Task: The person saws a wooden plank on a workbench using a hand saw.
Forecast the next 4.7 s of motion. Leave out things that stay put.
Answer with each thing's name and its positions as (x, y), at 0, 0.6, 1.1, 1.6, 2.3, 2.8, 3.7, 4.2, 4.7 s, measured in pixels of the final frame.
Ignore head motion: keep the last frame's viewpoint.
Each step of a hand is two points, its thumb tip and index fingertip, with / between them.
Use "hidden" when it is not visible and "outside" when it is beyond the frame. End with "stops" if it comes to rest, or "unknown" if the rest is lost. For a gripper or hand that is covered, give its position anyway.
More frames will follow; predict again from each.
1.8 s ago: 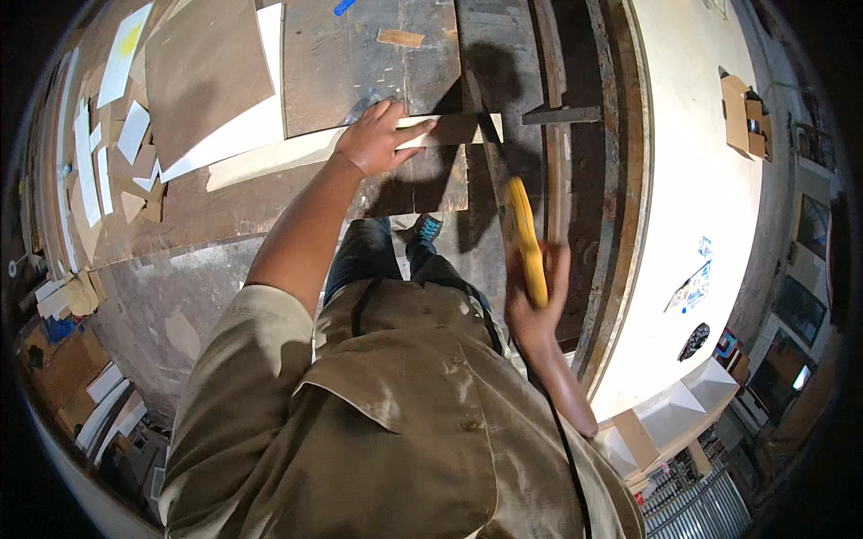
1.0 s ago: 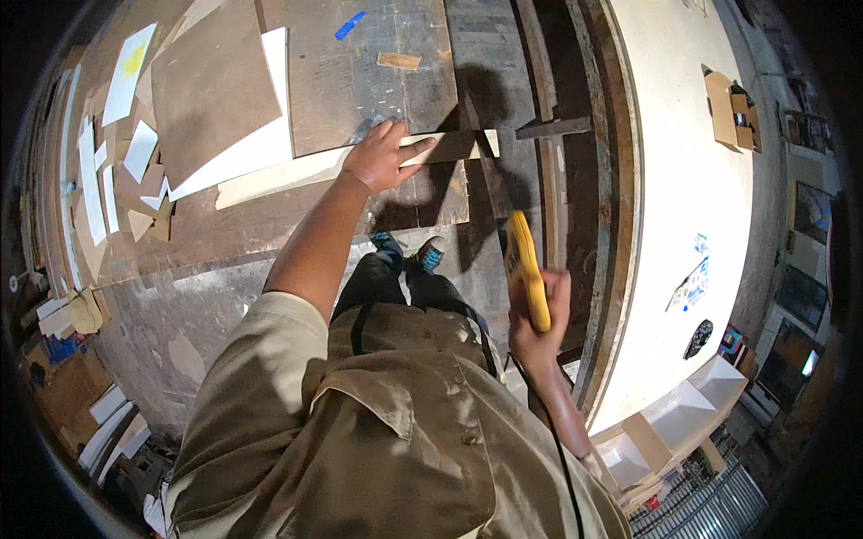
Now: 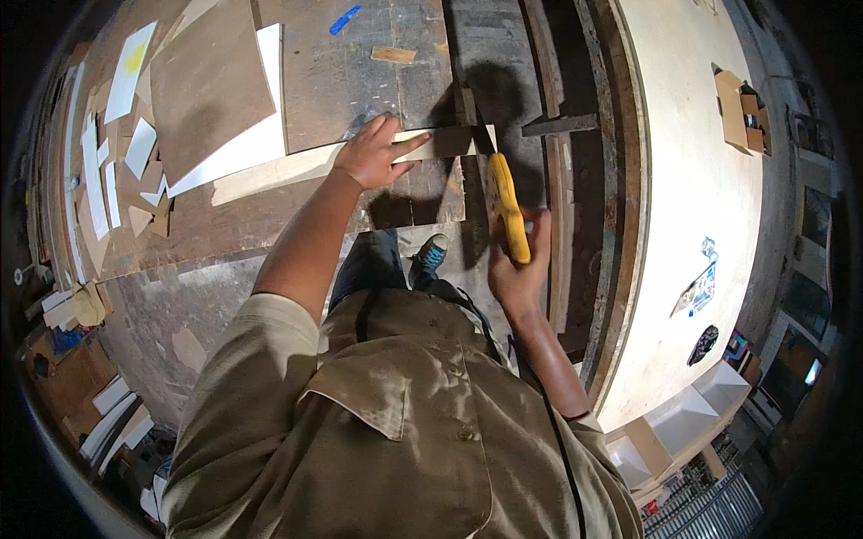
hand saw with yellow handle: (499, 178) (511, 228) (495, 193) (484, 205) (497, 178) (506, 222) (512, 200) (501, 168) (512, 206)
right hand: (497, 232)/(517, 214) (504, 295)/(527, 270) (485, 251)/(507, 229) (470, 285)/(500, 253) (490, 236)/(514, 213) (505, 286)/(522, 272) (519, 249)/(534, 232) (511, 223)/(526, 207) (521, 269)/(536, 253)

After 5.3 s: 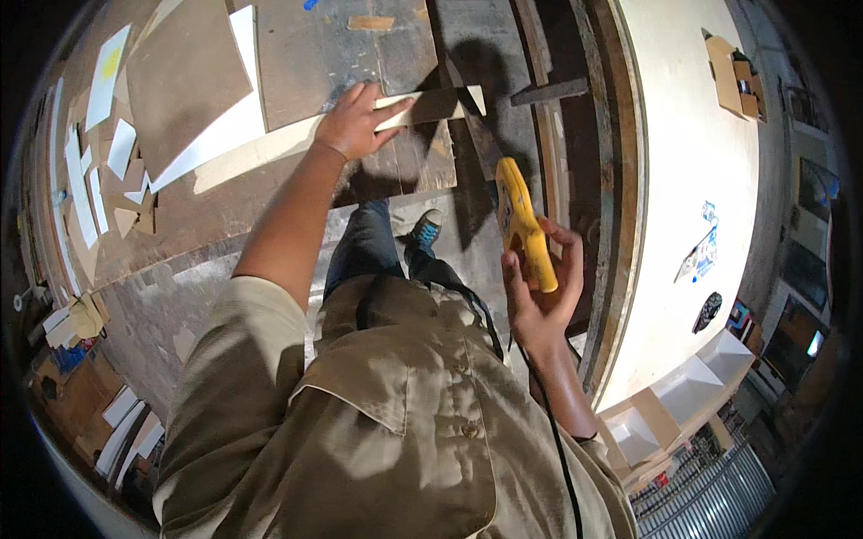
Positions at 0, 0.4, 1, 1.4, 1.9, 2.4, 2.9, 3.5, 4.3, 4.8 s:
hand saw with yellow handle: (507, 181) (486, 177) (511, 163) (509, 154) (493, 111) (509, 122) (491, 113) (487, 101) (511, 166) (486, 113)
left hand: (397, 129)/(416, 100) (398, 133)/(416, 103) (398, 133)/(415, 101) (397, 134)/(399, 112) (397, 134)/(400, 116) (394, 131)/(403, 106) (393, 128)/(402, 103) (401, 127)/(393, 100) (399, 134)/(415, 103) (405, 134)/(422, 104)
right hand: (511, 253)/(542, 221) (482, 261)/(488, 242) (515, 222)/(524, 207) (530, 209)/(537, 198) (518, 143)/(525, 134) (552, 153)/(556, 147) (516, 144)/(520, 124) (518, 138)/(523, 122) (528, 237)/(533, 220) (501, 194)/(504, 157)

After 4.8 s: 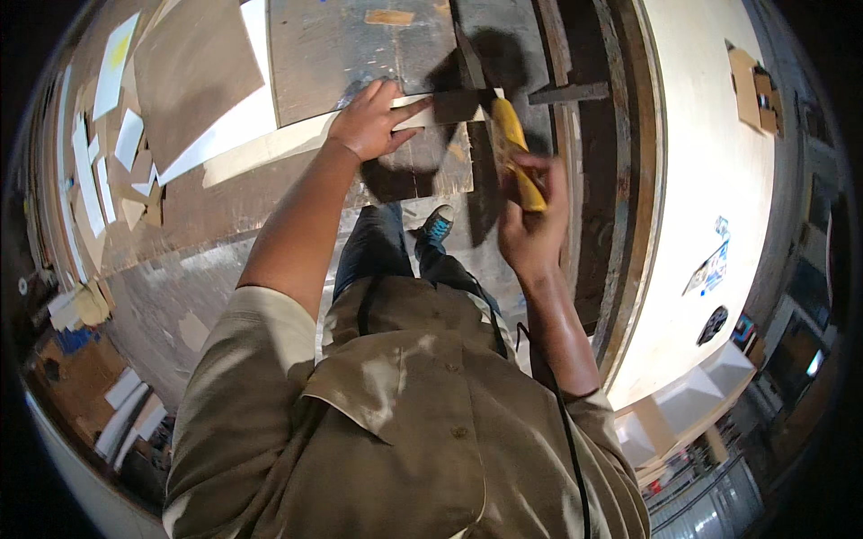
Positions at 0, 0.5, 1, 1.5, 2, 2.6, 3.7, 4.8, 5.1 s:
hand saw with yellow handle: (500, 119) (495, 157) (512, 206) (511, 155) (503, 142) (518, 181) (515, 193) (528, 187) (505, 129)
left hand: (415, 134)/(432, 104) (400, 133)/(418, 103) (400, 131)/(422, 99) (405, 131)/(429, 100) (398, 128)/(429, 96) (409, 131)/(429, 102) (402, 129)/(421, 100) (410, 128)/(427, 99) (399, 139)/(404, 114)
right hand: (513, 203)/(518, 166) (489, 255)/(499, 220) (512, 289)/(522, 269) (517, 228)/(526, 214) (507, 222)/(519, 205) (530, 265)/(537, 248) (495, 280)/(515, 239) (543, 274)/(547, 251) (526, 201)/(533, 185)

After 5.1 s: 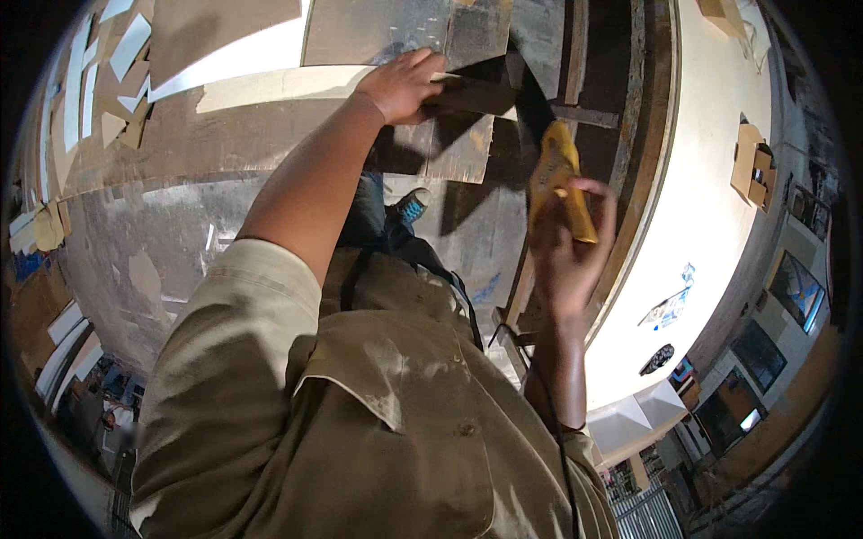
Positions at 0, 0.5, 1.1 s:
hand saw with yellow handle: (552, 143) (559, 158) (549, 112)
right hand: (551, 215)/(562, 202) (578, 213)/(589, 206) (548, 172)/(564, 151)

